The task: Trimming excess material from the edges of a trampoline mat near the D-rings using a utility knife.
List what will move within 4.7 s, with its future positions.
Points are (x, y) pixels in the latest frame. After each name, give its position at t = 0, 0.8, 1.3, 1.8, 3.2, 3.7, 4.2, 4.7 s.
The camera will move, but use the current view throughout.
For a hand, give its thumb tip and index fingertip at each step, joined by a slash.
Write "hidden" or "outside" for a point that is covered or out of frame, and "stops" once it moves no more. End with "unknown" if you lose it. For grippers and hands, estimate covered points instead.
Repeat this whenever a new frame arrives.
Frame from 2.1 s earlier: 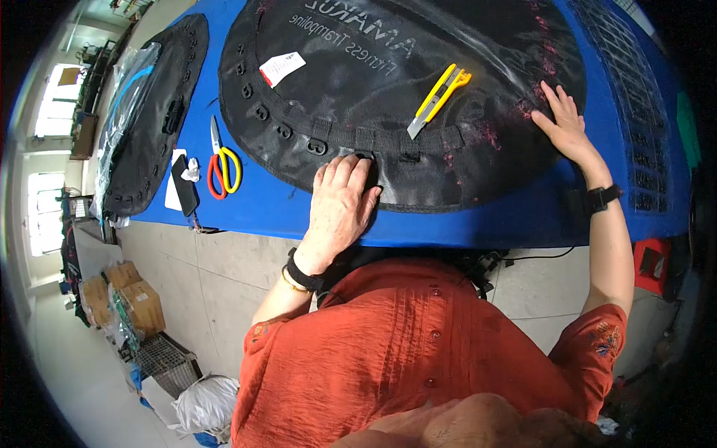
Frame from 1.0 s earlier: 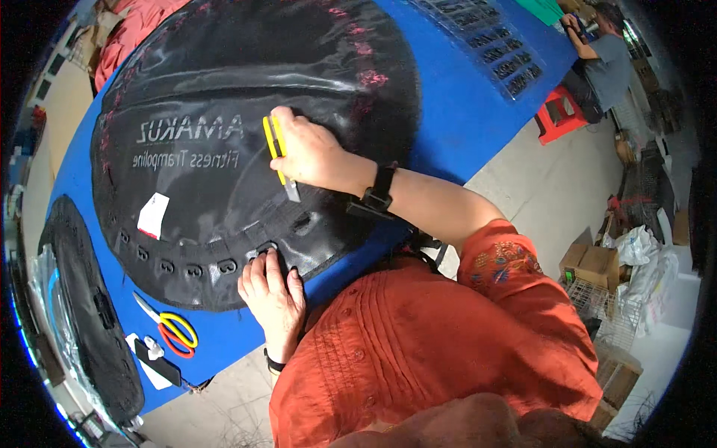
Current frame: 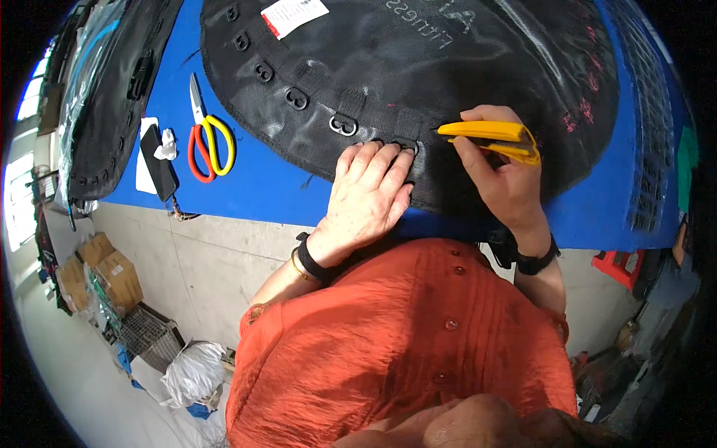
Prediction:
yellow utility knife: (491, 137) (469, 142) (465, 142) (466, 146) (492, 156) (467, 149) (463, 153) (473, 154)
right hand: (455, 142)/(467, 119) (426, 145)/(428, 127) (421, 146)/(424, 125) (424, 148)/(428, 129) (452, 154)/(455, 140) (427, 147)/(429, 132) (422, 149)/(426, 132) (433, 150)/(436, 134)

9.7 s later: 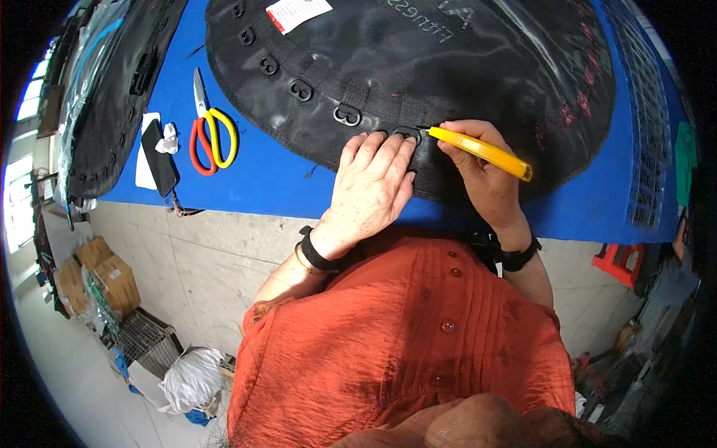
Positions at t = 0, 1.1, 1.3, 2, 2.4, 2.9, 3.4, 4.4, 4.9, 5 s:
yellow utility knife: (479, 150) (485, 152) (484, 153) (480, 156) (468, 152) (468, 154) (482, 156) (587, 188) (594, 184) (592, 173)
scissors with red and yellow handles: (208, 128) (194, 132) (189, 137) (197, 142) stops
left hand: (407, 177)/(414, 139) (250, 130)/(213, 117) (242, 135)/(204, 123) (410, 188)/(408, 144) (413, 190)/(413, 144) (413, 191)/(415, 144) (412, 189)/(415, 144) (306, 151)/(291, 127) (344, 161)/(334, 134) (383, 164)/(381, 138)
right hand: (443, 144)/(448, 129) (449, 149)/(453, 133) (447, 149)/(453, 134) (443, 150)/(450, 132) (429, 148)/(436, 129) (430, 150)/(436, 132) (446, 149)/(452, 133) (586, 176)/(576, 166) (591, 171)/(581, 164) (586, 158)/(575, 149)

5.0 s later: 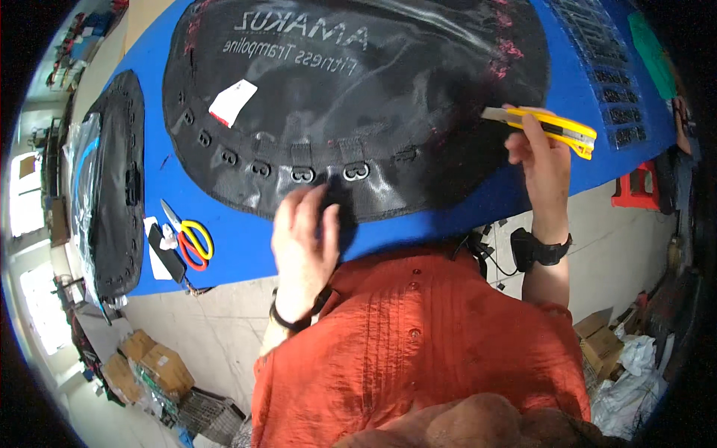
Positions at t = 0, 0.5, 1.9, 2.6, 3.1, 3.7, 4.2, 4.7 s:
yellow utility knife: (542, 125) (413, 110) (390, 113) (393, 115) (396, 114) (399, 112) (395, 105) (389, 115)
left hand: (330, 208)/(319, 188) (372, 203)/(367, 170) (375, 204)/(371, 174) stops
right hand: (527, 114)/(515, 110) (375, 141)/(365, 127) (361, 152)/(352, 146) (363, 154)/(357, 146) (366, 153)/(360, 147) (371, 147)/(362, 146) (362, 146)/(357, 142) (361, 152)/(349, 147)

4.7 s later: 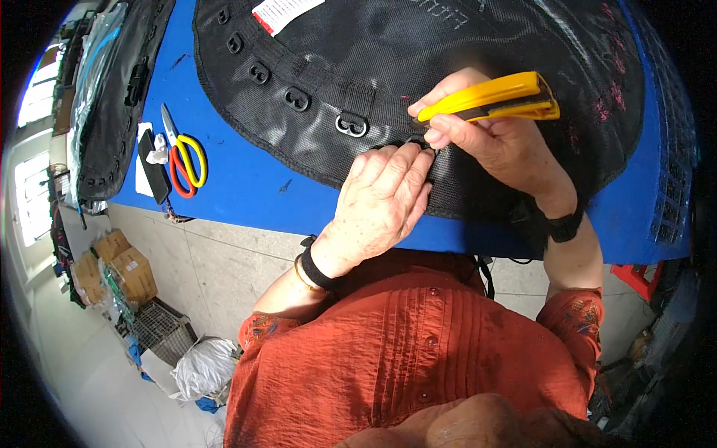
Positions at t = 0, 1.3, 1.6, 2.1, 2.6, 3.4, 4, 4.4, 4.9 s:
yellow utility knife: (490, 99) (487, 109) (489, 121) (503, 119) (496, 125) (495, 127) (494, 126) (502, 130) (507, 126)
right hand: (436, 125)/(424, 112) (438, 131)/(430, 113) (439, 136)/(441, 121) (449, 130)/(459, 116) (442, 135)/(451, 119) (443, 137)/(450, 121) (445, 145)/(449, 131) (455, 138)/(461, 122) (458, 139)/(467, 122)

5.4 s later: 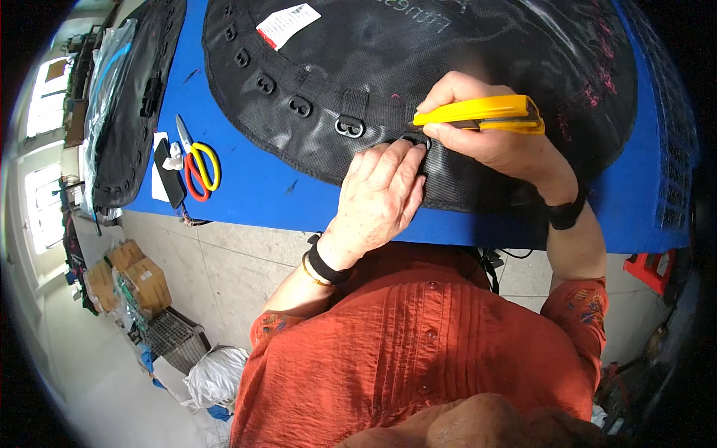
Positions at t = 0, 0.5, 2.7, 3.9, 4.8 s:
right hand: (429, 130)/(429, 113) (431, 130)/(435, 113) (436, 129)/(443, 113) (429, 133)/(432, 116) (434, 130)/(439, 115)

